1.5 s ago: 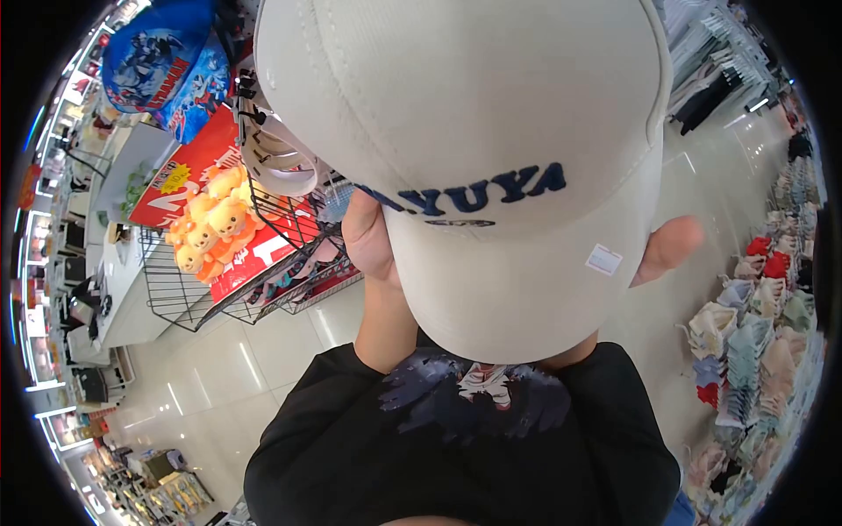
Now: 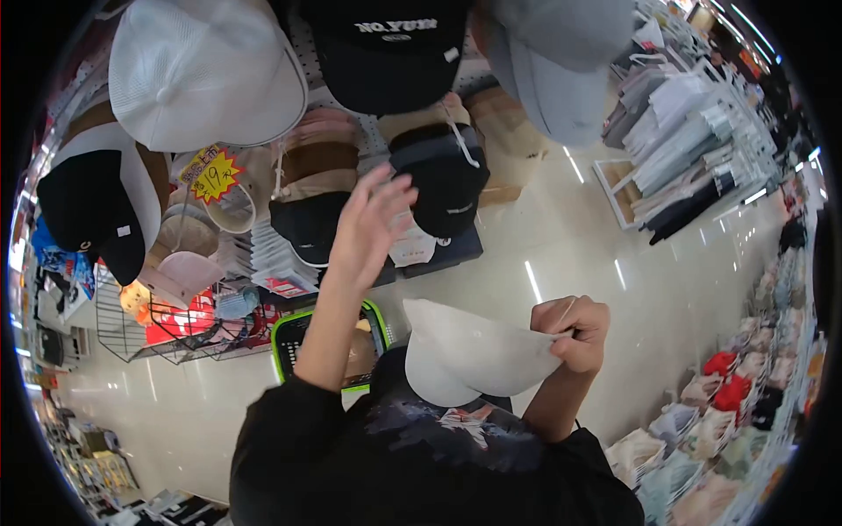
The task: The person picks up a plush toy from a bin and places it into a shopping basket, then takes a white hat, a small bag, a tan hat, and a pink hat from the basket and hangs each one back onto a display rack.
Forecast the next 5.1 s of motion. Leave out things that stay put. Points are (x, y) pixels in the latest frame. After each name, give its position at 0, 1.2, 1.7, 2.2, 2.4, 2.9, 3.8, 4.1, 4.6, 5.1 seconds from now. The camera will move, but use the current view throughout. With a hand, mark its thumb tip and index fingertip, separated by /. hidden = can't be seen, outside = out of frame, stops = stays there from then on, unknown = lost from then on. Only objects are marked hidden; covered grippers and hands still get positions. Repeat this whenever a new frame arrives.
off-white cap with navy lettering: (474, 352) (464, 247) (470, 181) (491, 125) (508, 109) (484, 96) (445, 47) (425, 40) (417, 41) hidden
left hand: (358, 185)/(388, 174) (403, 163)/(398, 168) (407, 12)/outside outside outside unknown
right hand: (551, 347)/(548, 334) (523, 167)/(514, 139) (420, 32)/(439, 19) outside unknown

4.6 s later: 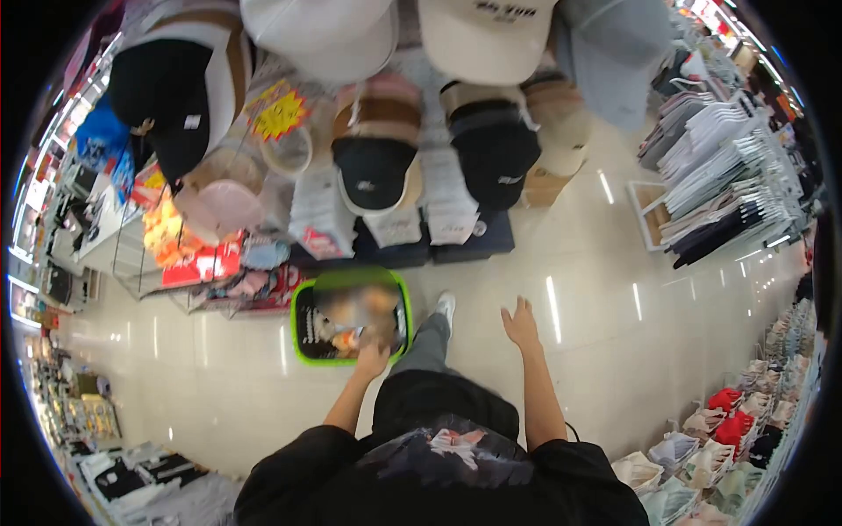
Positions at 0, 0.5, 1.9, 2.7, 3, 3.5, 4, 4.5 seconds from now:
small light blue packaged bag: hidden (347, 323) (354, 312) (343, 321) (342, 376) (310, 436) (368, 405) (464, 381)
left hand: (388, 347)/(382, 339) (332, 442)/(333, 443) (354, 342)/(350, 331) (342, 346)/(345, 321) (334, 375)/(336, 374) (309, 441)/(308, 437) (353, 442)/(348, 417) (433, 425)/(434, 411)
right hand: (504, 310)/(521, 298) (469, 413)/(469, 420) (356, 328)/(364, 329) (351, 348)/(355, 346) (350, 379)/(353, 374) (367, 438)/(374, 432) (396, 429)/(390, 420) (515, 392)/(515, 383)

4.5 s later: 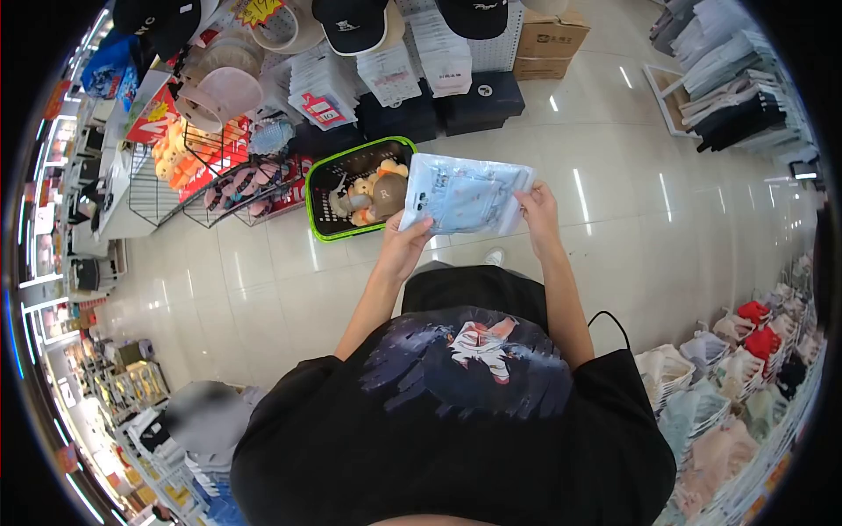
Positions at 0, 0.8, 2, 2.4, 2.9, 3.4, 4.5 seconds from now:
small light blue packaged bag: (467, 196) (492, 157) (453, 128) (448, 81) (447, 78) (448, 71) (450, 79)
left hand: (427, 221)/(427, 205) (449, 168)/(437, 153) (433, 109)/(433, 110) (426, 69)/(426, 68) (425, 64)/(422, 64) (428, 58)/(425, 57) (463, 134)/(465, 143)
right hand: (519, 190)/(519, 184) (487, 167)/(486, 166) (458, 113)/(462, 114) (451, 67)/(455, 67) (451, 59)/(455, 58) (452, 54)/(458, 54) (463, 136)/(465, 141)

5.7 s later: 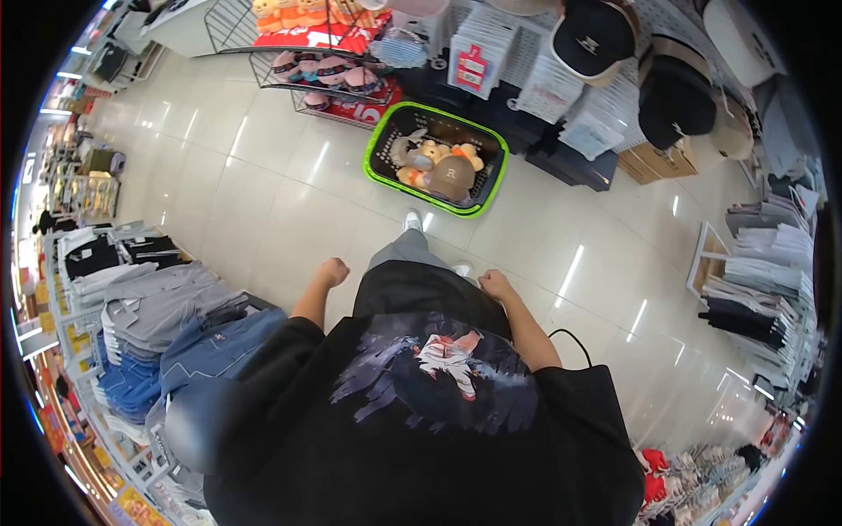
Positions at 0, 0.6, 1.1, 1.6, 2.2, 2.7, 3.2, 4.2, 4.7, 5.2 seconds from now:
tan cap with letter R: (451, 178) (451, 178) (451, 178) (451, 178) (453, 165) (416, 131) (411, 87) (588, 246) (620, 175) (589, 73)
left hand: (346, 269)/(342, 268) (389, 208)/(390, 209) (399, 190)/(401, 191) (429, 179)/(425, 178) (409, 178)/(412, 181) (342, 78)/(364, 79) (336, 57)/(371, 37) (591, 210)/(601, 188) (613, 139)/(620, 124) (573, 42)/(574, 31)
right hand: (478, 277)/(482, 281) (456, 239)/(459, 244) (428, 234)/(429, 239) (456, 186)/(457, 193) (454, 175)/(454, 176) (438, 153)/(427, 152) (438, 138)/(426, 125) (724, 289)/(717, 246) (712, 151)/(708, 147) (641, 29)/(637, 29)

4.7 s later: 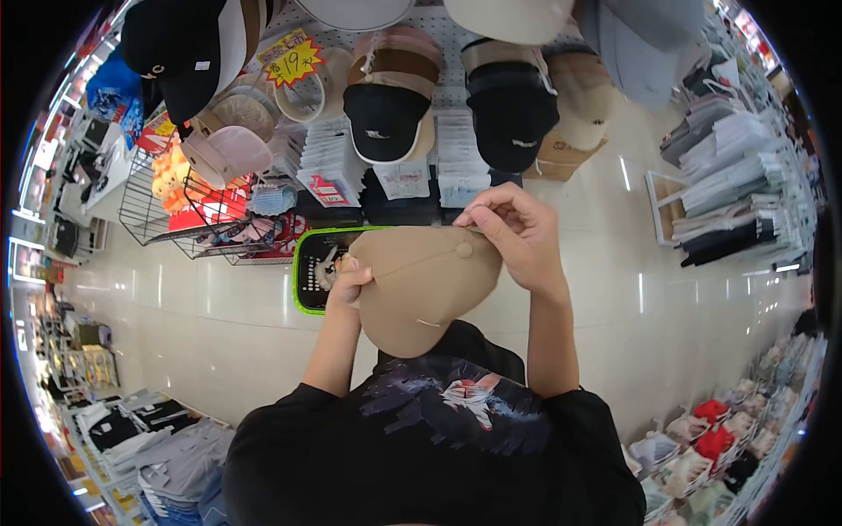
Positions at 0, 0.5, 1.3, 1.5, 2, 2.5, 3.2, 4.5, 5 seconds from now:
tan cap with letter R: (421, 283) (373, 166) (374, 115) (374, 117) (378, 121) (389, 131) stops
left hand: (371, 273)/(394, 234) (337, 161)/(343, 139) (358, 76)/(356, 77) (357, 68)/(357, 72) (352, 103)/(342, 87) (410, 212)/(396, 203) (389, 390)/(385, 378) (289, 320)/(292, 322) (350, 298)/(346, 290)
right hand: (476, 213)/(471, 211) (374, 102)/(374, 103) (365, 72)/(365, 76) (368, 74)/(368, 75) (381, 110)/(398, 75) (451, 269)/(466, 256) (434, 373)/(436, 375) (336, 351)/(343, 354) (369, 298)/(375, 298)

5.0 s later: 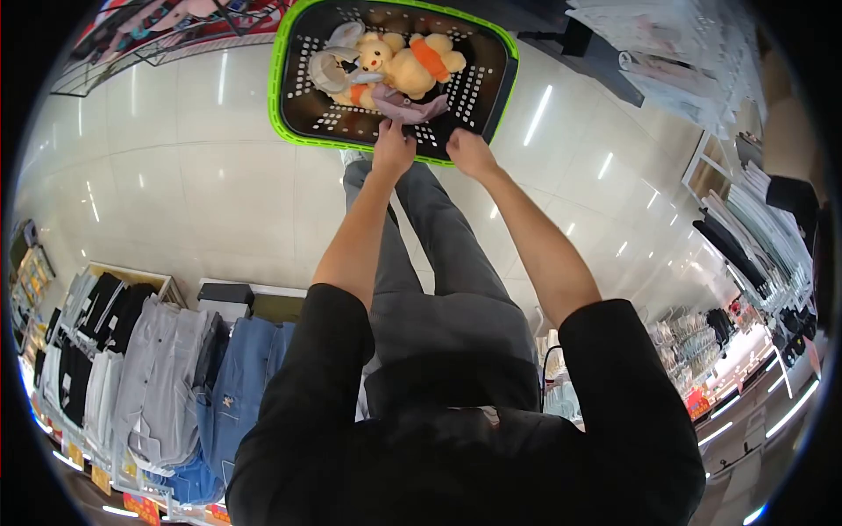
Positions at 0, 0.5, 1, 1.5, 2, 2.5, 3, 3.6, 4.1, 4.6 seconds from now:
pink cap with white lettering: (408, 107) (412, 106) (427, 162) outside hidden outside (718, 475) (748, 382) (788, 351) (796, 356)
left hand: (409, 138)/(400, 118) (395, 122)/(402, 108) (408, 162)/(407, 150) unknown
right hand: (448, 148)/(454, 146) (429, 130)/(425, 113) (467, 151)/(469, 149) unknown

